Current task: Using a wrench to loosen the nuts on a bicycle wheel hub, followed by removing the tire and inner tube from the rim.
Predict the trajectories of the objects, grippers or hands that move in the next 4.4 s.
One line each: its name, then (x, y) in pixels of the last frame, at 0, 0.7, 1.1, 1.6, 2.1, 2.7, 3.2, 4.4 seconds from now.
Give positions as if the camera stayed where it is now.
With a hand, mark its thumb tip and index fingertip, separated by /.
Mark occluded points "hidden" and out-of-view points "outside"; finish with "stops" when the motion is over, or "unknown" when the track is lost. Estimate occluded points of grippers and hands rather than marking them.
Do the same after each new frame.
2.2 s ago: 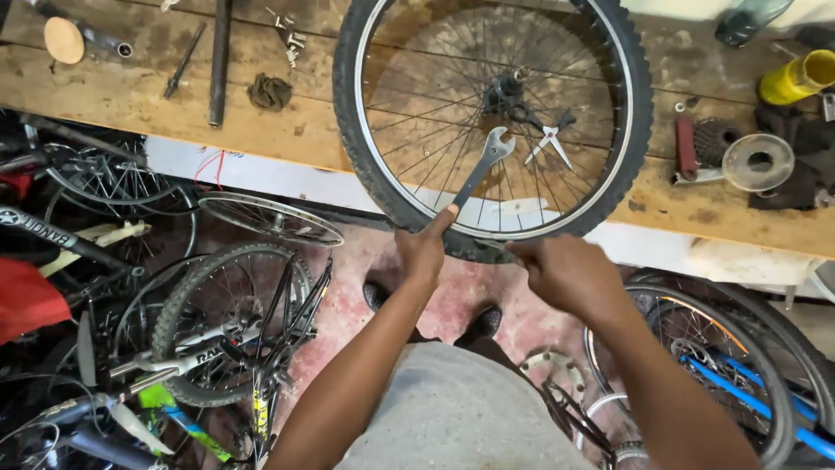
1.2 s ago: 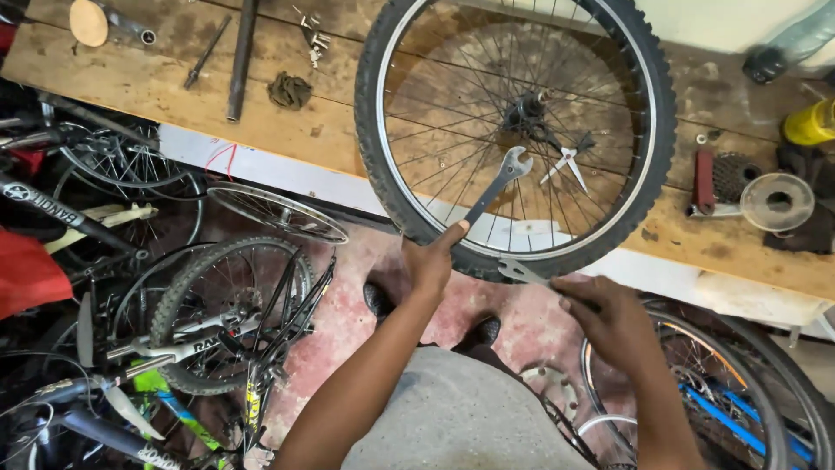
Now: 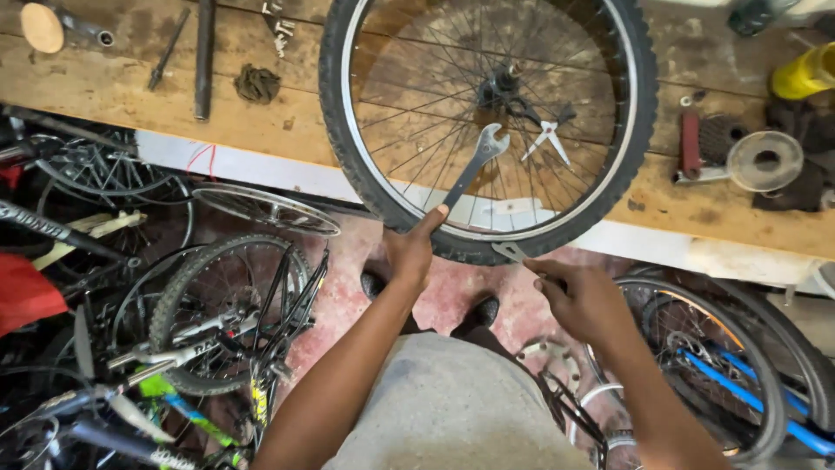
bicycle wheel with knobby black tire: (488, 99) (488, 97) (489, 98) (472, 99) (474, 97) (470, 96) stops
long open-end wrench: (474, 166) (474, 165) (475, 167) (441, 158) (442, 159) (440, 158) stops
flat cone wrench with blue handle: (528, 262) (526, 204) (555, 215) (514, 278) (513, 270) (501, 266) (503, 263) (508, 214)
left hand: (436, 221)/(406, 223) (439, 220)/(414, 221) (438, 223)/(414, 226) (402, 204)/(365, 207) (408, 198)/(378, 204) (407, 195)/(380, 202) stops
right hand: (537, 286)/(526, 269) (531, 197)/(524, 187) (568, 218)/(576, 213) (523, 303)/(531, 294) (522, 296)/(520, 277) (513, 294)/(507, 271) (518, 288)/(505, 264) (517, 205)/(508, 204)

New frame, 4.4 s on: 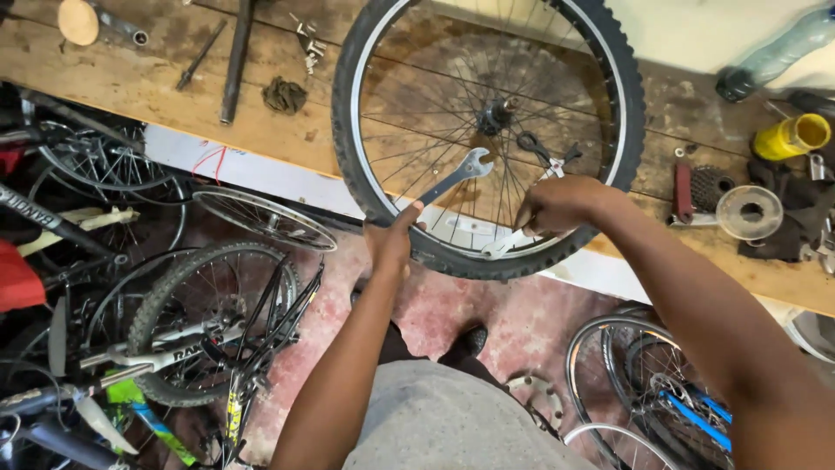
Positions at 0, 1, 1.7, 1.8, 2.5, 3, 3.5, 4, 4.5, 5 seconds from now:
long open-end wrench: (453, 179) (451, 157) (432, 152) (430, 150) (423, 151) (420, 161) (426, 152) (419, 159) (393, 134) (382, 133)
flat cone wrench with blue handle: (517, 236) (499, 282) (496, 277) (495, 276) (504, 271) (492, 275) (495, 263) (491, 227) (495, 258) (463, 271)
left hand: (421, 208)/(393, 218) (400, 185)/(379, 197) (397, 181)/(380, 193) (397, 181)/(379, 193) (393, 185)/(376, 199) (381, 187)/(365, 200) (384, 184)/(366, 198) (383, 181)/(370, 195) (365, 142)/(349, 157) (426, 242)/(414, 240)
right hand: (527, 228)/(517, 227) (513, 313)/(505, 290) (517, 313)/(498, 287) (513, 309)/(497, 285) (521, 287)/(505, 277) (507, 292)/(494, 276) (502, 268)/(494, 263) (491, 217)/(497, 211) (499, 281)/(503, 273) (477, 286)/(470, 266)

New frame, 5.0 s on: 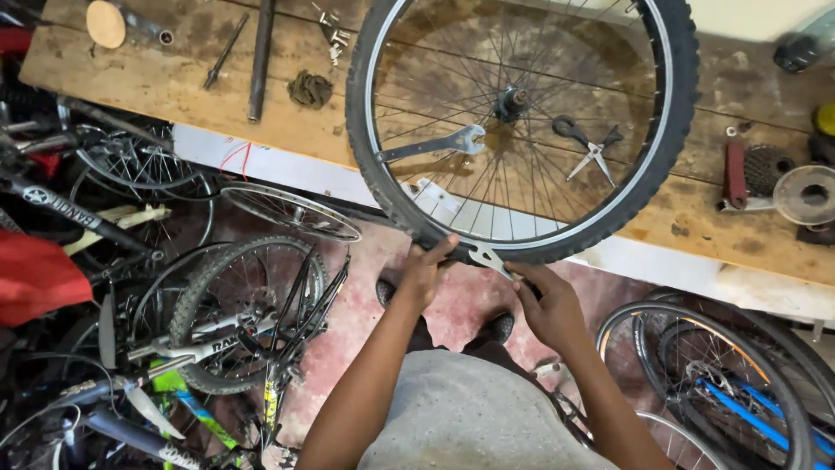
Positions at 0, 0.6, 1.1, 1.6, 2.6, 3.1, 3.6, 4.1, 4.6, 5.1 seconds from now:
flat cone wrench with blue handle: (500, 268) (503, 275) (496, 266) (491, 265) (479, 256) (491, 264) (496, 262) (503, 244) (527, 228) (504, 211)
left hand: (459, 237)/(445, 235) (457, 235)/(425, 227) (461, 239)/(442, 224) (458, 237)/(440, 225) (451, 244)/(435, 219) (459, 235)/(432, 218) (456, 242)/(433, 230) (453, 245)/(436, 229) (460, 240)/(439, 221) (451, 230)/(432, 220)
right hand: (515, 283)/(507, 263) (518, 300)/(509, 279) (516, 302)/(504, 272) (506, 301)/(494, 269) (486, 275)/(480, 258) (500, 283)/(495, 260) (505, 280)/(495, 263) (532, 245)/(513, 238) (520, 246)/(533, 224) (501, 217)/(500, 202)

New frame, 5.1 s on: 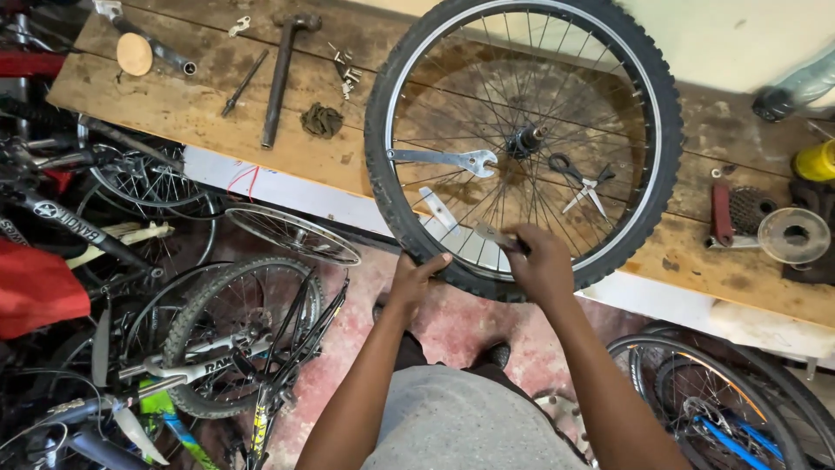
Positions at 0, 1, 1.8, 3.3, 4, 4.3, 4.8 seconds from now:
long open-end wrench: (444, 158) (409, 162) (657, 234) hidden hidden hidden hidden
flat cone wrench with blue handle: (504, 240) (423, 183) (646, 248) hidden (636, 249) stops
left hand: (453, 256)/(434, 246) (440, 257)/(438, 257) (431, 230)/(434, 223) (397, 229)/(433, 223) (433, 250)/(451, 247) (451, 264)/(456, 256) (461, 267)/(461, 265)
right hand: (501, 245)/(500, 231) (441, 177)/(437, 168) (630, 255)/(633, 261) (655, 235)/(667, 232) (660, 223)/(662, 233) (652, 228)/(664, 239) (651, 234)/(657, 243)

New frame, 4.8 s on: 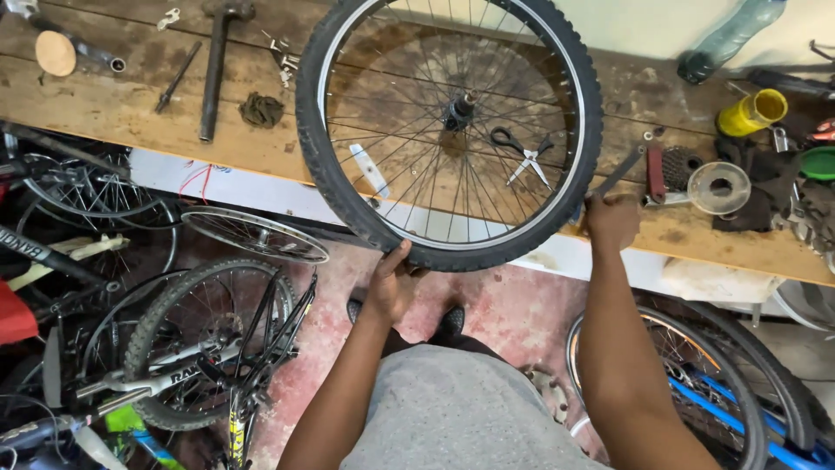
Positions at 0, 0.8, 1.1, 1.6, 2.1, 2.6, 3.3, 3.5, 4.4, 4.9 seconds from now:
flat dark metal bar: (618, 172) (618, 183) (620, 187) (620, 211) (494, 273) (393, 261) (402, 256) (396, 251) (424, 217) (426, 253)
left hand: (408, 244)/(409, 242) (408, 238)/(413, 237) (409, 237)/(415, 231) (373, 212)/(380, 209) (392, 231)/(384, 221) (380, 227)/(373, 217) (386, 228)/(390, 213) (389, 228)/(383, 208) (376, 234)/(376, 216) (361, 195)/(358, 193)
right hand: (591, 198)/(598, 207) (615, 228)/(606, 220) (611, 233)/(618, 230) (596, 240)/(605, 242) (489, 264)/(500, 236) (399, 305)/(399, 277) (419, 308)/(405, 274) (407, 297)/(396, 266) (443, 174)/(462, 193) (425, 281)/(441, 248)

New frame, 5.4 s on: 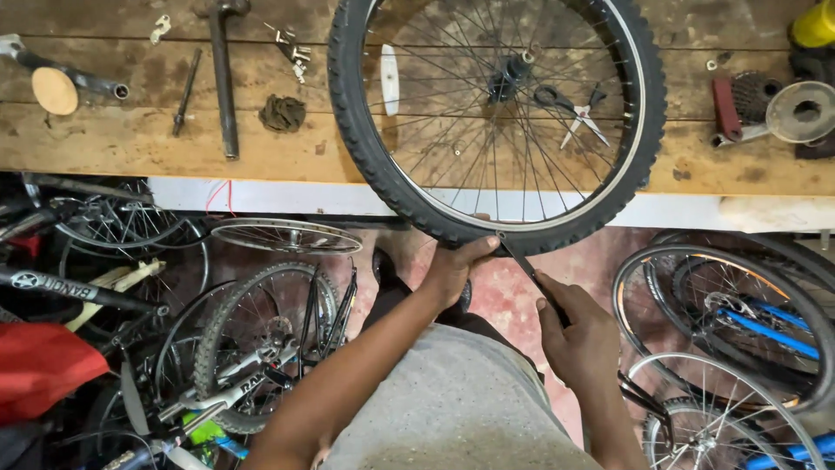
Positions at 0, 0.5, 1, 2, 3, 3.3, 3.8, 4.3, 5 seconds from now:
flat dark metal bar: (527, 268) (516, 269) (495, 264) (481, 233) (504, 266) (495, 268) (513, 257) (509, 234) (485, 248)
left hand: (496, 241)/(495, 234) (482, 240)/(482, 239) (468, 247)/(454, 237) (440, 221)/(432, 206) (460, 242)/(450, 235) (453, 239)/(440, 243) (463, 255)/(442, 230) (453, 252)/(436, 237) (463, 252)/(454, 233)
right hand: (543, 302)/(540, 272) (532, 300)/(533, 280) (505, 289)/(505, 276) (490, 251)/(505, 229) (528, 302)/(519, 280) (516, 302)/(507, 282) (533, 276)/(519, 266) (532, 224)/(535, 210) (503, 261)/(509, 258)

